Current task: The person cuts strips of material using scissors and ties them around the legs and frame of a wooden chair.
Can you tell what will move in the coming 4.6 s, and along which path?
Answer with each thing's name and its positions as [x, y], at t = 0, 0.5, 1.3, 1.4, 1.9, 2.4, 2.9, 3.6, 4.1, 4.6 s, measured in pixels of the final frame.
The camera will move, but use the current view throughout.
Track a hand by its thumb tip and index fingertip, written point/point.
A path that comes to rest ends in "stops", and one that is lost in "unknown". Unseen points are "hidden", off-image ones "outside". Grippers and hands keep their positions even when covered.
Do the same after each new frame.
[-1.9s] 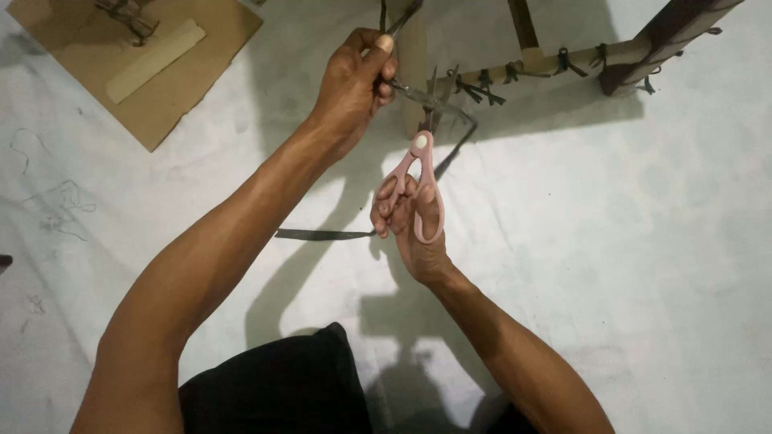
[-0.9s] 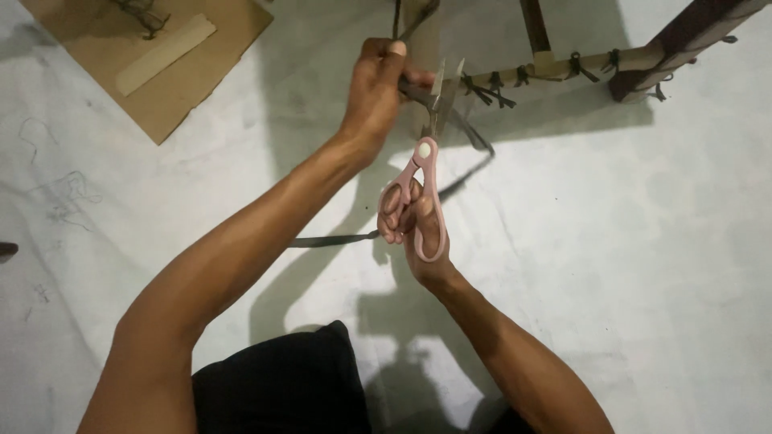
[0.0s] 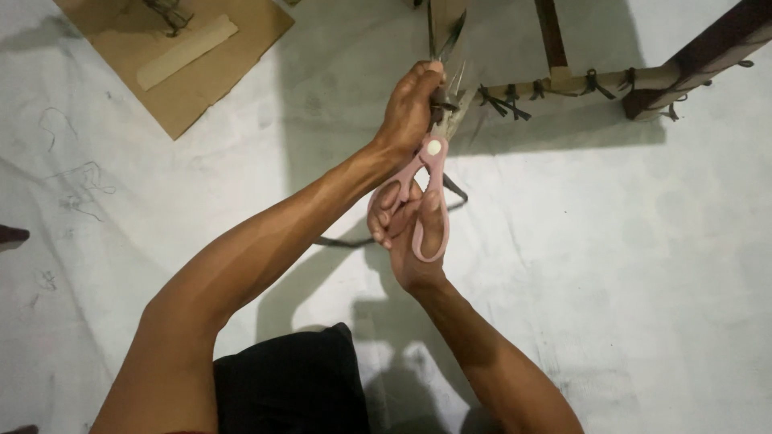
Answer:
pink-handled scissors: [433, 154] [443, 144] [434, 164] [433, 167] [428, 171] [417, 184] [423, 181] [427, 173] [433, 170] [424, 187]
long dark strip of material: [456, 188] [433, 173] [413, 158] [413, 160] [446, 171] [440, 170] [409, 157] stops
left hand: [435, 69]/[444, 83] [444, 67]/[438, 87] [432, 70]/[431, 86] [430, 74]/[431, 85] [429, 78]/[426, 89] [426, 76]/[424, 90] [418, 71]/[415, 84] [424, 78]/[416, 92] stops
right hand: [443, 194]/[394, 192] [475, 176]/[410, 208] [472, 203]/[398, 221] [473, 204]/[399, 222] [460, 214]/[395, 213] [434, 228]/[392, 193] [447, 225]/[400, 207] [465, 218]/[400, 227] [462, 208]/[390, 212] [445, 224]/[395, 217]

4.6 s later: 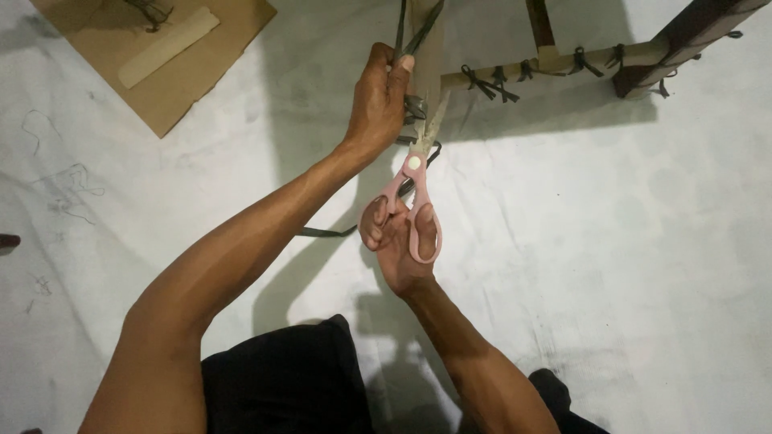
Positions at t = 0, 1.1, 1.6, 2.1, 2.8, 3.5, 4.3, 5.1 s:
pink-handled scissors: [414, 168] [420, 161] [419, 157] [422, 154] [429, 130] [419, 163] stops
long dark strip of material: [404, 141] [406, 139] [404, 137] [407, 136] [381, 206] [407, 134] [424, 133] [427, 133]
left hand: [409, 60]/[404, 73] [413, 57]/[402, 67] [413, 61]/[402, 71] [415, 60]/[402, 67] [424, 66]/[410, 72] [412, 61]/[404, 69] [406, 55]/[400, 62] [406, 55]/[401, 66]
right hand: [437, 204]/[386, 201] [446, 196]/[402, 225] [452, 194]/[393, 210] [451, 194]/[405, 187] [449, 172]/[424, 130] [439, 214]/[404, 172] [391, 206]/[424, 195] [402, 201]/[430, 192]

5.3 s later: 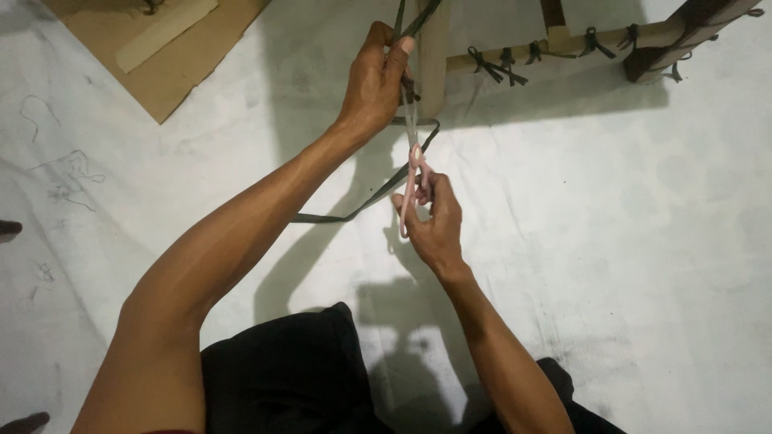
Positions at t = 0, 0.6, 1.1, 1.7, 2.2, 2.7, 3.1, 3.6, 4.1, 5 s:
pink-handled scissors: [415, 157] [427, 152] [427, 149] [422, 144] [423, 142] [432, 144] [419, 153] [417, 142] [417, 135] [422, 131]
long dark strip of material: [428, 122] [409, 123] [414, 123] [397, 174] [410, 141] [416, 133] [410, 143] [442, 158] [443, 160] [444, 150]
left hand: [409, 40]/[403, 51] [411, 43]/[404, 54] [414, 50]/[410, 62] [425, 53]/[410, 57] [426, 49]/[416, 69] [426, 53]/[412, 71] [434, 53]/[421, 74] [438, 54]/[425, 71] [442, 57]/[427, 68] [431, 55]/[429, 54]
right hand: [395, 195]/[418, 189] [449, 183]/[419, 145] [422, 182]/[395, 192] [408, 183]/[408, 145] [437, 178]/[422, 148] [463, 174]/[427, 154] [423, 192]/[410, 174] [409, 177]/[397, 177] [400, 162]/[398, 141] [419, 174]/[402, 190]

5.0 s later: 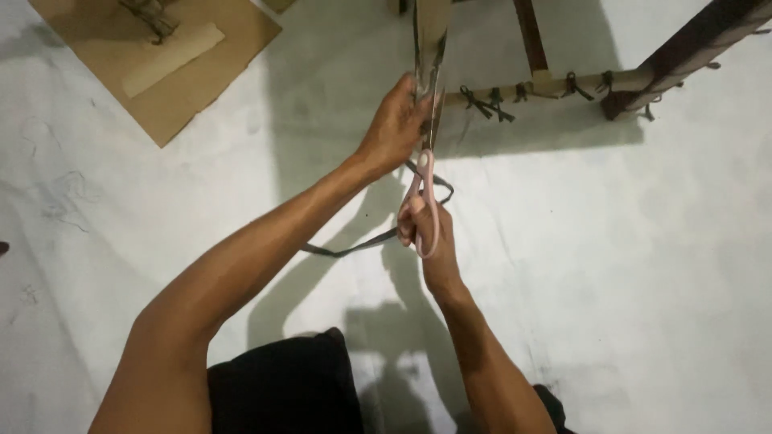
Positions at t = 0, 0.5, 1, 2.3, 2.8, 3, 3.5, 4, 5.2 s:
pink-handled scissors: [426, 166] [431, 168] [431, 166] [431, 195] [544, 253] [572, 228] [566, 221] [566, 221] [538, 206]
long dark strip of material: [442, 182] [413, 173] [414, 175] [443, 190] [433, 172] [430, 183] [418, 167] [432, 149] [462, 144]
left hand: [430, 99]/[428, 98] [446, 103]/[443, 109] [439, 97]/[436, 111] [423, 100]/[421, 125] [423, 102]/[421, 126] [423, 101]/[420, 125] [419, 90]/[415, 121] [417, 90]/[417, 116] [420, 101]/[415, 118]
right hand: [419, 204]/[402, 218] [420, 201]/[407, 220] [412, 194]/[404, 206] [421, 221]/[399, 213] [547, 280]/[569, 261] [575, 260]/[596, 244] [436, 129]/[428, 126] [445, 159]/[450, 166] [538, 209]/[546, 219]

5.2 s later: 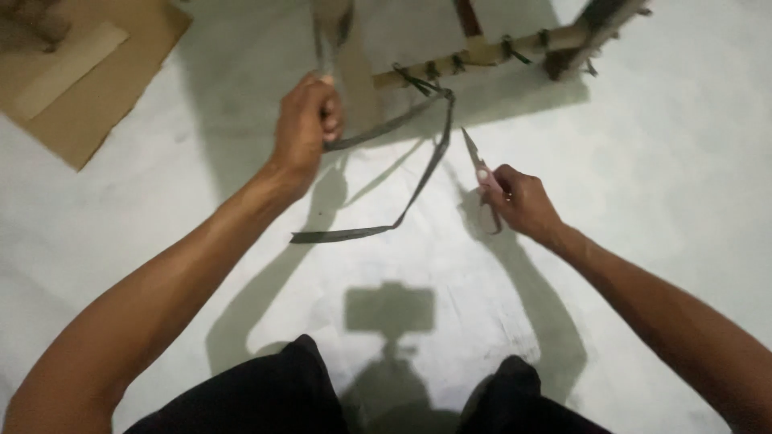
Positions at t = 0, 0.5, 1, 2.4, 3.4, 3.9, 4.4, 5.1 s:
pink-handled scissors: [484, 178] [381, 178] [347, 174] [356, 220] [322, 220] [281, 205] [256, 215] [239, 216]
long dark strip of material: [384, 128] [365, 138] [425, 144] [376, 122] [377, 117] [394, 112] [391, 122] [389, 142]
left hand: [328, 85]/[326, 106] [327, 75]/[328, 107] [322, 67]/[339, 102] [317, 67]/[336, 103] [322, 66]/[342, 103] [318, 75]/[342, 103] [321, 78]/[351, 106] [346, 84]/[353, 104]
right hand: [484, 182]/[495, 190] [392, 195]/[398, 183] [371, 186]/[372, 168] [383, 233]/[374, 212] [353, 218]/[353, 208] [333, 200]/[326, 201] [324, 207]/[316, 210] [323, 191]/[329, 204]

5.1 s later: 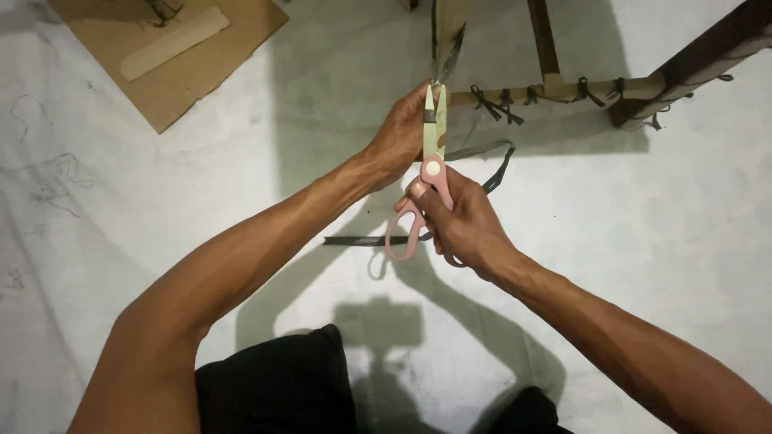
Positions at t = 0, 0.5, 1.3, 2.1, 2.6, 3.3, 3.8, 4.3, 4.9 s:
pink-handled scissors: [433, 172] [432, 171] [428, 170] [474, 231] [517, 244] stops
long dark strip of material: [473, 152] [470, 151] [476, 151] [450, 165] [454, 155] [428, 153] [401, 172] [397, 169] [437, 118]
left hand: [447, 94]/[447, 112] [447, 98]/[441, 111] [450, 105]/[446, 107] [433, 98]/[434, 125] [441, 99]/[436, 126] [415, 60]/[427, 80] [444, 50]/[443, 48] [447, 42]/[452, 47] [417, 3]/[426, 44]
right hand: [416, 183]/[413, 197] [414, 181]/[416, 197] [414, 176]/[405, 183] [469, 237]/[471, 242] [479, 107]/[471, 114] [459, 111]/[461, 124] [455, 152]/[455, 148] [463, 97]/[444, 109] outside

